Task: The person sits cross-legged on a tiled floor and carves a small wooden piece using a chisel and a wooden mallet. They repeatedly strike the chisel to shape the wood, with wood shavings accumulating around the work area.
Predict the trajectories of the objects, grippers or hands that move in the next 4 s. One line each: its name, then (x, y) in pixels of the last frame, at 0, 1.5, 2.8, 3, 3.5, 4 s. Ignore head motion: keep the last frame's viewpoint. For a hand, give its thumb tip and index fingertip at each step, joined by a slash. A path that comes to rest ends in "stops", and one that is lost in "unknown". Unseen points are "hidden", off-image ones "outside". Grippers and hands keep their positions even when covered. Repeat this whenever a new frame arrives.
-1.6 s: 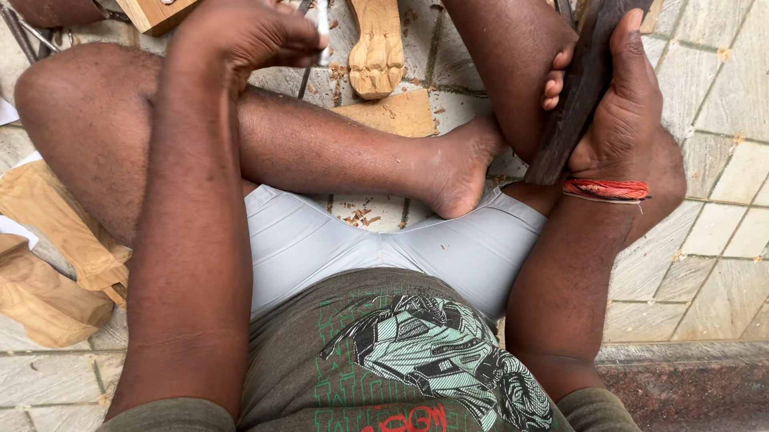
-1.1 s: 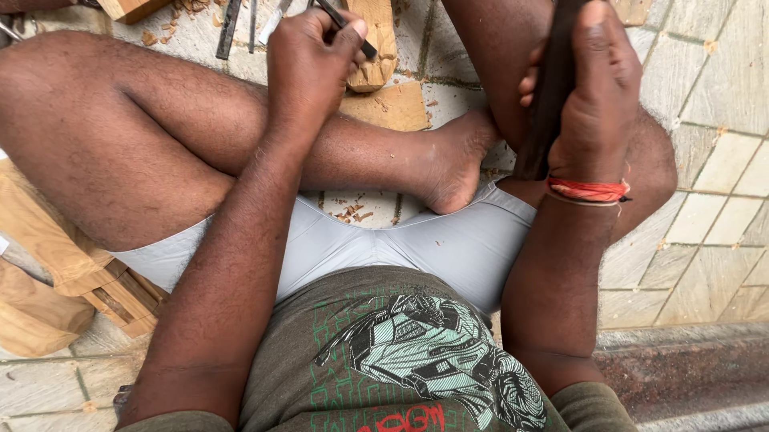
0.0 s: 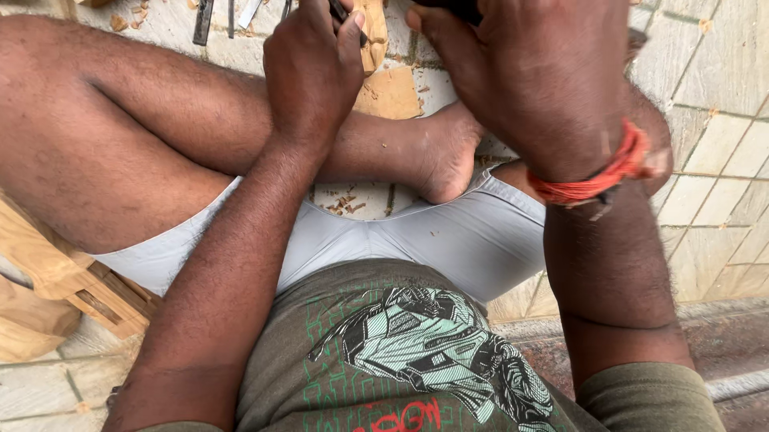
dark wooden mallet: (454, 8) (539, 62) (477, 16) (452, 17) (496, 35) (551, 57)
thin metal chisel: (344, 16) (358, 7) outside (370, 2) (370, 18) (355, 29)
left hand: (359, 18)/(337, 15) (362, 20)/(360, 4) outside/(361, 7) outside/(357, 17) (342, 31)/(348, 27) (332, 45)/(337, 31)
right hand: (441, 33)/(445, 7) (530, 88)/(538, 37) (461, 83)/outside (453, 89)/(519, 8) (459, 119)/(528, 57) (516, 108)/(586, 33)

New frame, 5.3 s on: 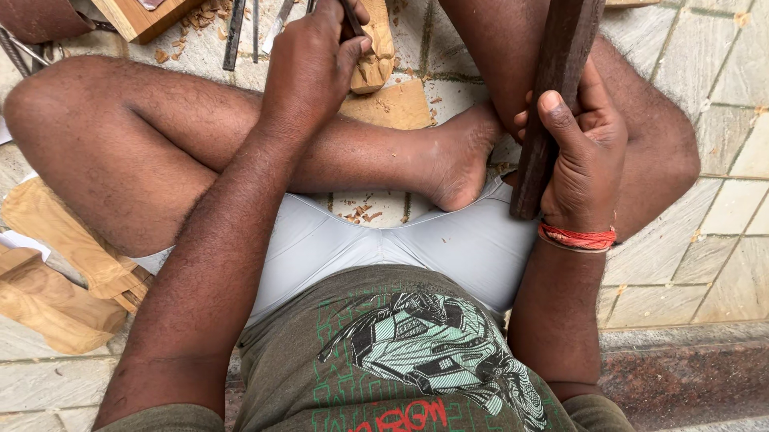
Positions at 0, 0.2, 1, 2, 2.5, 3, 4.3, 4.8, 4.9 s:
dark wooden mallet: (559, 78) (552, 80) (532, 76) (519, 73) (517, 74) (528, 79) (506, 76) (538, 85) (534, 85)
thin metal chisel: (353, 22) (361, 21) (380, 37) hidden hidden hidden hidden hidden hidden
left hand: (367, 40)/(354, 22) (372, 38)/(360, 17) (363, 45)/(363, 35) (362, 42)/(365, 35) (366, 36)/(370, 33) (358, 38)/(366, 33) (366, 35)/(381, 26) (360, 35)/(362, 31) (357, 43)/(360, 35)
right hand: (544, 95)/(567, 44) (532, 99)/(574, 41) (492, 116)/(564, 36) (495, 109)/(544, 36) (495, 117)/(544, 54) (497, 114)/(562, 55) (495, 120)/(550, 59) (504, 117)/(570, 58) (498, 121)/(565, 61)

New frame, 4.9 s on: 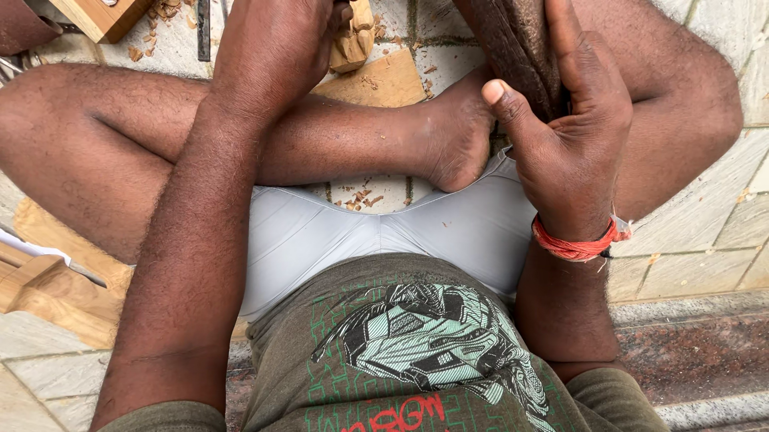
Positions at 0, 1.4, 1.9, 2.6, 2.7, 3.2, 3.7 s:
dark wooden mallet: (520, 42) (505, 36) (457, 30) (483, 33) (495, 32) (424, 26) (413, 20)
left hand: (327, 15)/(330, 5) (327, 12)/(316, 0) (339, 23)/(331, 3) (330, 16)/(306, 3) (328, 16)/(308, 6) (330, 22)/(308, 3) (327, 20)/(299, 7)
right hand: (484, 90)/(555, 8) (482, 87)/outside (465, 94)/(503, 7) (473, 90)/outside (470, 79)/outside (458, 89)/(460, 0) (443, 71)/(434, 4)

